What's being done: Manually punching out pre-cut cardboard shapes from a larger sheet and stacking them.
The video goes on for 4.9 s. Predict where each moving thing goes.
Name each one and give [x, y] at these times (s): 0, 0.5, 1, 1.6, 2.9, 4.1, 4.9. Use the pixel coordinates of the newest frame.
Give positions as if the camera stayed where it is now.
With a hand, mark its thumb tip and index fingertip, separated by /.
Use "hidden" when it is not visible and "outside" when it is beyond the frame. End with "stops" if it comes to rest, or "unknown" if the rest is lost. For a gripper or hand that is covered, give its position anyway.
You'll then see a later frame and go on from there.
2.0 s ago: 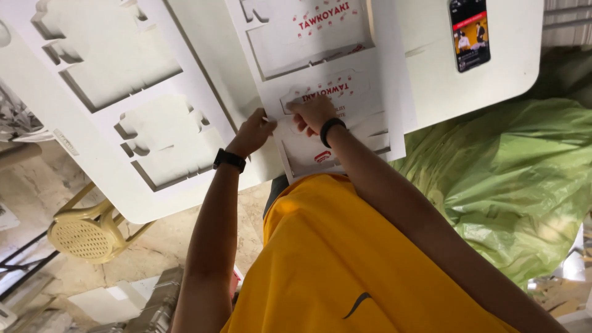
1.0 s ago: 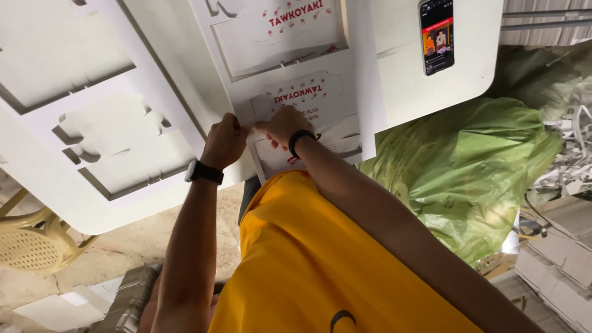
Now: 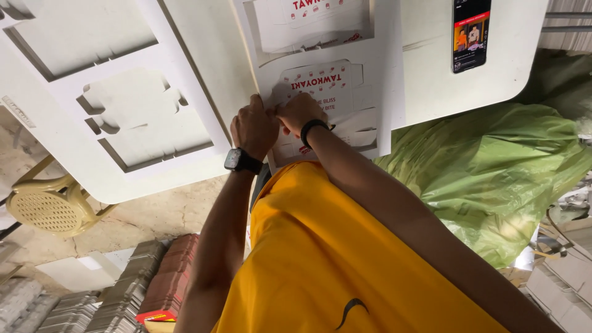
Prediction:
left hand: [271, 112]/[264, 112] [277, 127]/[261, 124] [290, 137]/[277, 131] [276, 129]/[242, 101] [360, 82]/[287, 54] [358, 81]/[279, 57] [353, 83]/[276, 57]
right hand: [269, 109]/[280, 127] [283, 126]/[293, 141] [296, 129]/[301, 140] [382, 84]/[388, 81] [367, 71]/[377, 87] [369, 77]/[387, 86] [356, 82]/[385, 90]

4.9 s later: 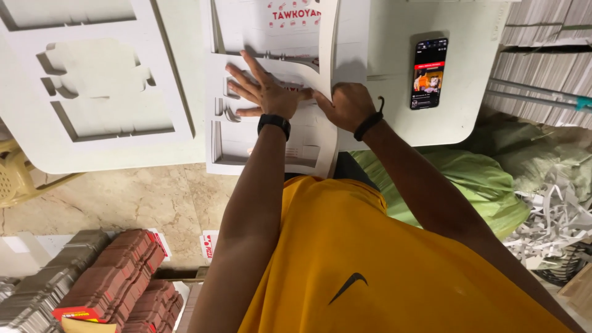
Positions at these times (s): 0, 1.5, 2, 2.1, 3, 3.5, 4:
left hand: [312, 95]/[240, 54] [324, 111]/[266, 61] [323, 109]/[262, 60] [322, 109]/[259, 60] [320, 108]/[257, 60] [321, 105]/[260, 60] [319, 103]/[260, 58]
right hand: [314, 95]/[340, 108] [326, 113]/[337, 113] [326, 114]/[337, 112] [323, 117]/[334, 117] [315, 120]/[326, 133] [312, 120]/[327, 140] [315, 125]/[332, 145]

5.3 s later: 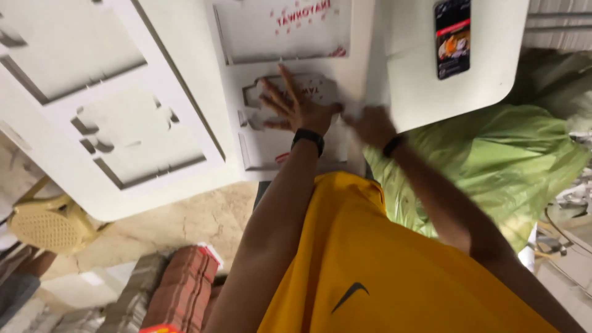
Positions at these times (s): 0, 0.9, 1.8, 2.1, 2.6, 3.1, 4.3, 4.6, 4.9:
white die-cut cardboard frames: [291, 68] [287, 69] [287, 64] [290, 68] [288, 64] [289, 70] [297, 73] [287, 64] [277, 63]
left hand: [342, 104]/[277, 66] [340, 110]/[274, 70] [340, 133]/[310, 77] [339, 133]/[311, 77] [317, 102]/[273, 77] [327, 95]/[270, 74] [303, 115]/[288, 90] [251, 97]/[231, 53] [246, 80]/[232, 52]
right hand: [332, 117]/[359, 124] [337, 117]/[363, 108] [349, 104]/[337, 121] [357, 102]/[344, 119] [336, 97]/[354, 96] [353, 79]/[346, 96] [336, 89]/[335, 90] [341, 84]/[341, 89] [330, 92]/[325, 98]

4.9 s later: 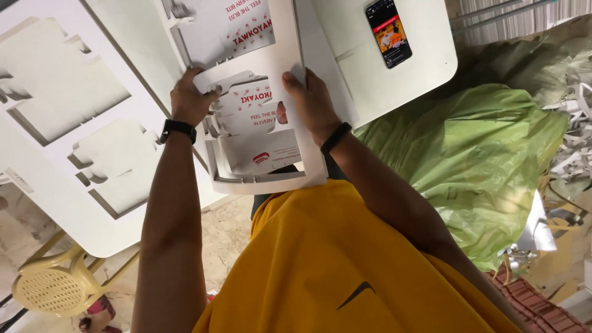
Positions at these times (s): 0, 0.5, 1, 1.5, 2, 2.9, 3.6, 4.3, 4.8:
white die-cut cardboard frames: [240, 67] [254, 71] [291, 56] [198, 142] [82, 174] [81, 125] [106, 119] [116, 118] [114, 115]
left hand: [221, 94]/[206, 71] [216, 104]/[198, 73] [274, 97]/[258, 52] [174, 209]/[141, 183] [1, 254]/outside [33, 172]/[16, 153] [78, 158]/[58, 138] [86, 153]/[63, 133] [93, 149]/[73, 135]
right hand: [282, 71]/[282, 82] [320, 69]/[310, 81] [356, 54]/[370, 6] [236, 126]/[216, 70] [144, 157]/[130, 129] [111, 128]/[90, 97] [127, 122]/[124, 94] [143, 118]/[136, 94] [113, 119]/[111, 78]

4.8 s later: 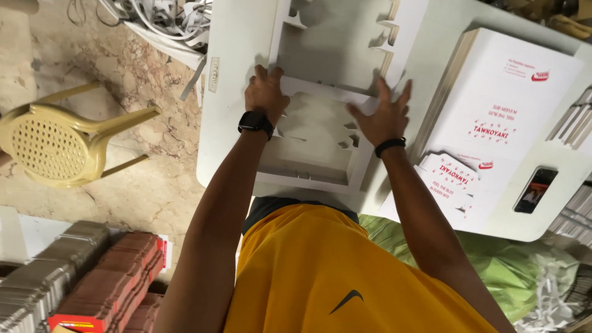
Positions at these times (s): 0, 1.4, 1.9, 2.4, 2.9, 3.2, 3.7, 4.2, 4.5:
white die-cut cardboard frames: [328, 93] [330, 95] [328, 93] [318, 85] [334, 97] stops
bunch of Tawkoyaki box cutouts: [437, 192] [437, 192] [437, 192] [441, 196] [427, 187] [432, 199] [465, 209] [491, 198] outside
left hand: [281, 99]/[279, 76] [276, 99]/[279, 76] [282, 100]/[282, 74] [286, 98]/[281, 68] [385, 192]/[389, 171] [427, 212]/[402, 189] [429, 214]/[427, 193] [467, 225]/[456, 217] [528, 236]/[523, 223]
right hand: [349, 108]/[378, 79] [379, 51]/[371, 48] [376, 68]/[382, 50] [390, 202]/[404, 195] [436, 234]/[452, 235] [437, 228]/[448, 223] [491, 216]/[509, 199] [505, 209]/[504, 198] outside

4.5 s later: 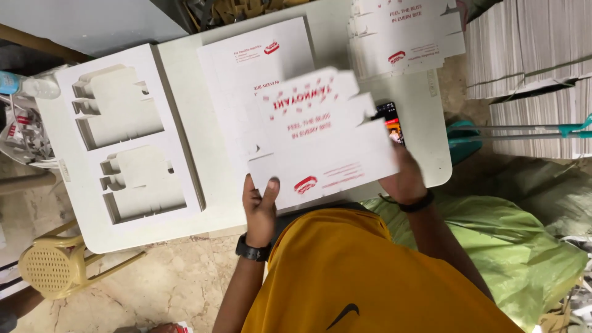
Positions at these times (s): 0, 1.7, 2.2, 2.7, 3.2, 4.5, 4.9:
bunch of Tawkoyaki box cutouts: [316, 139] [416, 20] [402, 27] stops
bunch of full printed Tawkoyaki sheets: [259, 79] [259, 79] [259, 79] [249, 137] [237, 142] [247, 142] [243, 173]
left hand: [272, 180]/[266, 170] [257, 306]/[253, 308] [263, 276]/[259, 281] [259, 222]/[248, 213] [248, 208]/[247, 204] [252, 191]/[248, 197] [256, 216]/[241, 244]
right hand: [386, 128]/[364, 124] [426, 47]/[434, 43] [385, 134]/[386, 141] [328, 197]/[336, 179] [332, 186]/[345, 176] [332, 186]/[346, 177] [366, 150]/[364, 146]

